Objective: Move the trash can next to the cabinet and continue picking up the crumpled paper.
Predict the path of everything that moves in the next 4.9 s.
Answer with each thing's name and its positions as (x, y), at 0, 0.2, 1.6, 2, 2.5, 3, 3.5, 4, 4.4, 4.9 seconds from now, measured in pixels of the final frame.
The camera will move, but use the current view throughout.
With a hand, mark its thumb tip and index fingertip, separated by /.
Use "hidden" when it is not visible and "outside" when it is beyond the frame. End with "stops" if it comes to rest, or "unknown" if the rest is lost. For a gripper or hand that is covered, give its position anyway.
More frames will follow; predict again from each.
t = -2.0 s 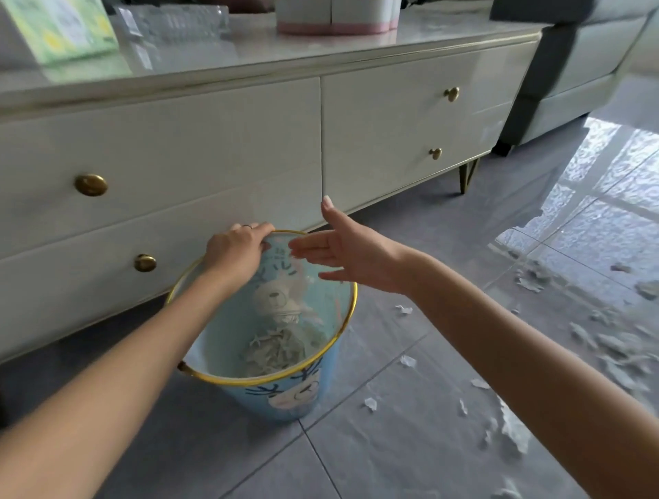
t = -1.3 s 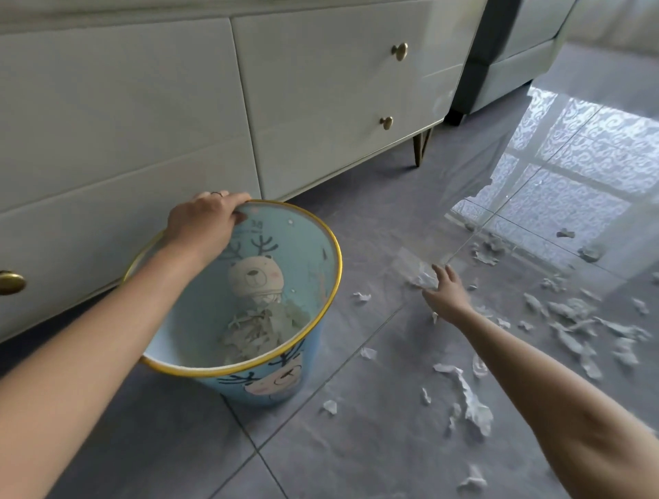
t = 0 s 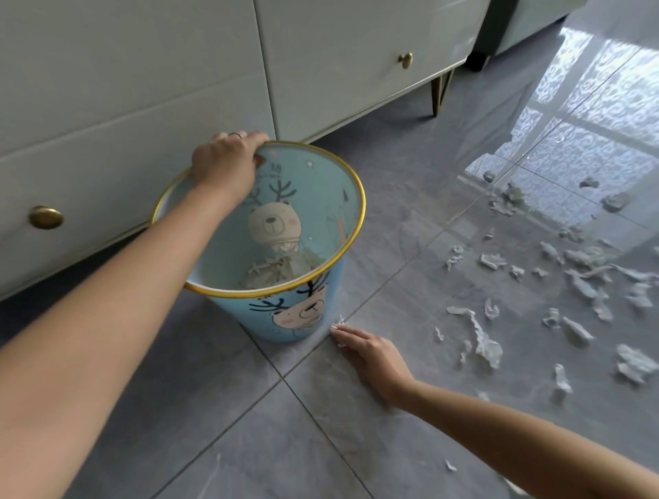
blue trash can with gold rim: (266, 242) (266, 242) (337, 307) (335, 304) (335, 304) (335, 304) (340, 308) (341, 311) (373, 309) (375, 310)
small crumpled paper scrap: (340, 327) (358, 326) hidden hidden hidden hidden hidden hidden hidden hidden
long crumpled paper strip: (485, 343) (485, 343) (485, 343) (478, 330) (470, 315) (462, 300) (432, 268) hidden hidden hidden
bunch of crumpled paper: hidden (531, 474) (531, 474) (531, 474) (531, 474) (531, 474) (531, 474) (531, 474) (531, 474) (523, 486)
left hand: (258, 153)/(260, 134) (248, 153)/(250, 137) (338, 195)/(356, 168) (340, 194)/(354, 171) (346, 195)/(349, 183) (350, 195)/(349, 183) (343, 198)/(351, 182) (354, 208)/(362, 192) (391, 208)/(399, 193) (393, 202)/(399, 191)
right hand: (345, 345)/(327, 328) (365, 334)/(353, 323) (476, 349)/(515, 305) (429, 363)/(435, 314) (469, 320)/(479, 333) (455, 304)/(452, 310) (395, 199)/(406, 253) (568, 333)/(553, 320) (556, 408)/(598, 397) (482, 407)/(483, 377)

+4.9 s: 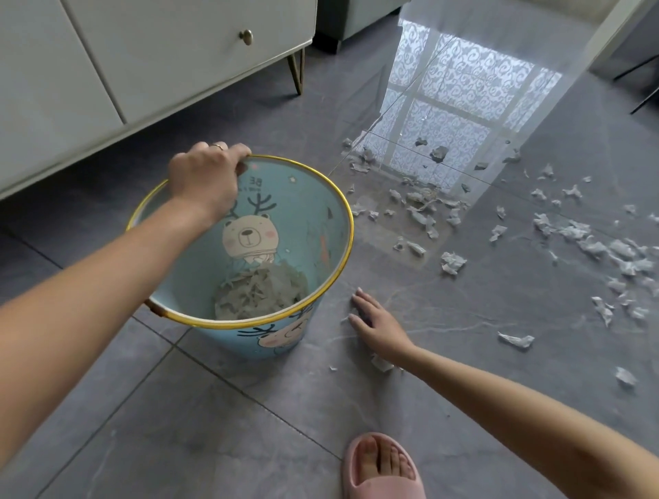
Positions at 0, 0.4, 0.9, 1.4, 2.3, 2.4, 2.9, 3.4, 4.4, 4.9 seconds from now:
blue trash can with gold rim: (245, 257) (245, 258) (248, 260) (249, 260) (250, 266) (252, 268) (265, 237) (308, 241) (445, 340) (442, 334)
bunch of crumpled paper: (382, 361) (382, 340) (382, 361) (371, 348) (297, 181) (284, 201) hidden hidden hidden hidden
twisted paper piece: (517, 341) (517, 341) (517, 341) (517, 341) (517, 341) (517, 341) (517, 341) (517, 341) (517, 341) (500, 339)
left hand: (232, 155)/(239, 146) (232, 159)/(238, 146) (230, 163)/(236, 147) (232, 159)/(234, 147) (226, 161)/(232, 150) (226, 162)/(238, 149) (258, 137)/(276, 125) (337, 152)/(349, 158) (470, 236)/(476, 232) (475, 235)/(480, 225)
right hand: (350, 316)/(351, 297) (311, 355)/(309, 319) (359, 332)/(347, 305) (363, 369)/(368, 329) (282, 121)/(293, 150) (262, 148)/(276, 177) (320, 192)/(319, 129) (405, 202)/(397, 168) (565, 459)/(590, 435) (511, 350)/(509, 325)

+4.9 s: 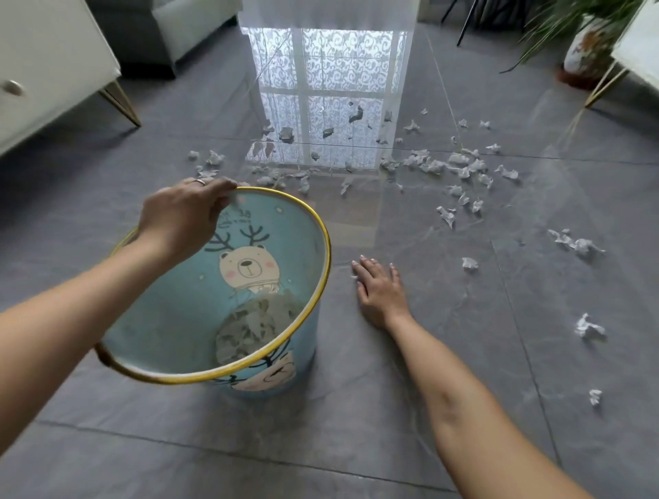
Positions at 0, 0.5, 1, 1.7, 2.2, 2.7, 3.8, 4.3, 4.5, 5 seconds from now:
blue trash can with gold rim: (224, 293) (247, 299) (342, 296) (353, 301) (343, 297) (369, 302) (363, 306) (340, 280) (325, 267) (325, 271)
twisted paper piece: (356, 276) (409, 319) (462, 353) hidden hidden hidden hidden hidden hidden hidden
handful of crumpled paper: (588, 327) (588, 327) (588, 327) (588, 327) (588, 327) (588, 327) (590, 364) (541, 316) (470, 266) (495, 247)
left hand: (222, 192)/(233, 182) (254, 193)/(265, 194) (372, 183)/(379, 184) (377, 197)/(381, 196) (508, 214)/(502, 223) (548, 245)/(485, 273) (521, 230)/(468, 264) (466, 187)/(428, 221) (432, 168)/(404, 204) (431, 165)/(407, 203)
right hand: (359, 282)/(355, 261) (418, 310)/(406, 314) (451, 359)/(485, 346) (461, 210)/(464, 200) (594, 302)/(567, 298) (655, 394)/outside (592, 351)/(617, 353) (548, 317)/(553, 319) (471, 268)/(481, 260) (500, 221)/(498, 228)

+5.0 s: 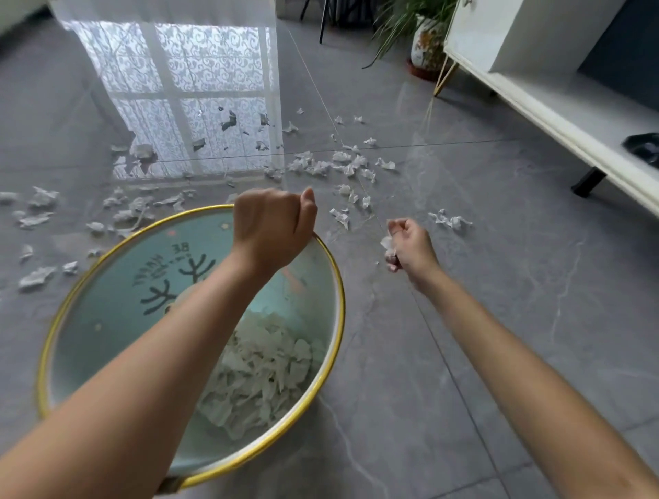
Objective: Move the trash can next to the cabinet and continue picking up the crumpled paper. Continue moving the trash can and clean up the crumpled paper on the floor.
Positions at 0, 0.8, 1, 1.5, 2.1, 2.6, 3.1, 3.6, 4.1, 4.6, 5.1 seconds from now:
blue trash can with gold rim: (196, 345) (204, 347) (210, 351) (206, 338) outside outside outside stops
clump of paper scraps: (39, 206) (39, 206) (39, 206) (39, 206) (39, 206) (39, 206) (39, 206) (28, 185) (6, 213) outside outside
left hand: (303, 184)/(288, 228) (293, 203)/(291, 213) (244, 256)/(262, 201) (67, 313)/(81, 210) outside outside outside outside outside outside outside
right hand: (388, 223)/(387, 230) (270, 299)/(258, 281) (319, 301)/(334, 237) (319, 292)/(307, 282) outside outside (9, 201)/(25, 178) outside outside outside/(16, 287) outside

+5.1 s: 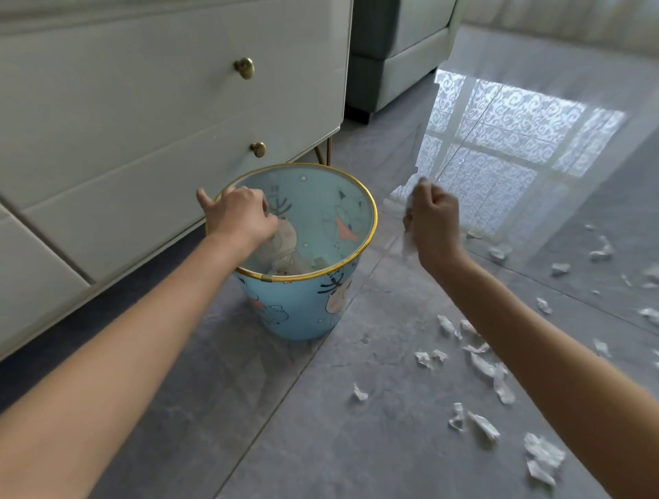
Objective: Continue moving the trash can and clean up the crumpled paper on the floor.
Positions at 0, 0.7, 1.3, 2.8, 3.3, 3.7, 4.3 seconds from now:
blue trash can with gold rim: (292, 247) (292, 247) (292, 247) (318, 238) (320, 240) (332, 245) (358, 256)
bunch of torn paper strips: (479, 355) (479, 355) (479, 355) (404, 339) (427, 320) (419, 205) hidden
left hand: (268, 209)/(261, 205) (253, 212)/(260, 200) (382, 275)/(346, 269) (363, 264)/(352, 258) (364, 266)/(353, 262) (366, 276)/(355, 281) (386, 292)/(380, 294)
right hand: (418, 179)/(417, 206) (333, 206)/(307, 187) (457, 348)/(482, 322) (363, 345)/(393, 369) (423, 299)/(420, 323) (468, 144)/(459, 157) (492, 205)/(481, 191)

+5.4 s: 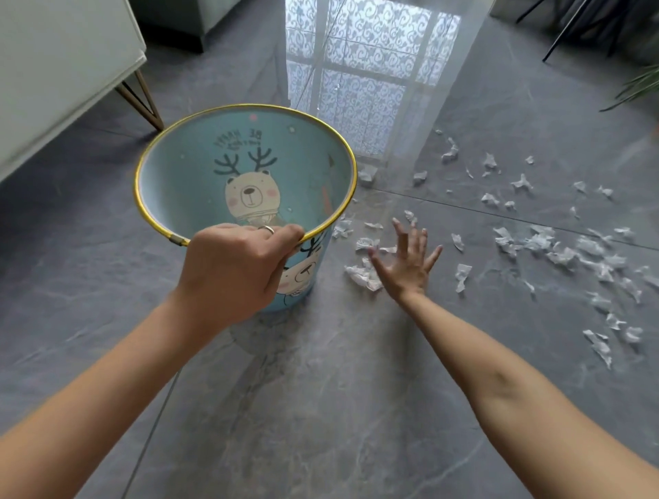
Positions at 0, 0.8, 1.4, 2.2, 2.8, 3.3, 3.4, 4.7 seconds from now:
blue trash can with gold rim: (250, 201) (249, 201) (251, 204) (229, 115) (244, 115) (244, 115) (244, 116) (305, 185)
crumpled paper wad: (364, 275) (370, 269) (292, 94) hidden hidden hidden hidden hidden
small bunch of paper scraps: (343, 227) (343, 227) (343, 227) (343, 227) (333, 180) (343, 175) (343, 182) hidden
left hand: (287, 240)/(289, 236) (289, 242)/(289, 240) (286, 252)/(287, 246) (258, 170)/(270, 162) (277, 138)/(276, 143) (278, 138)/(278, 141) (278, 136)/(278, 141) (347, 206)/(338, 215)
right hand: (369, 249)/(396, 221) (368, 262)/(377, 269) (294, 86)/(300, 111) (337, 231)/(384, 198) (327, 181)/(343, 150) (341, 171)/(348, 176) (341, 177)/(350, 183) (413, 183)/(416, 156)

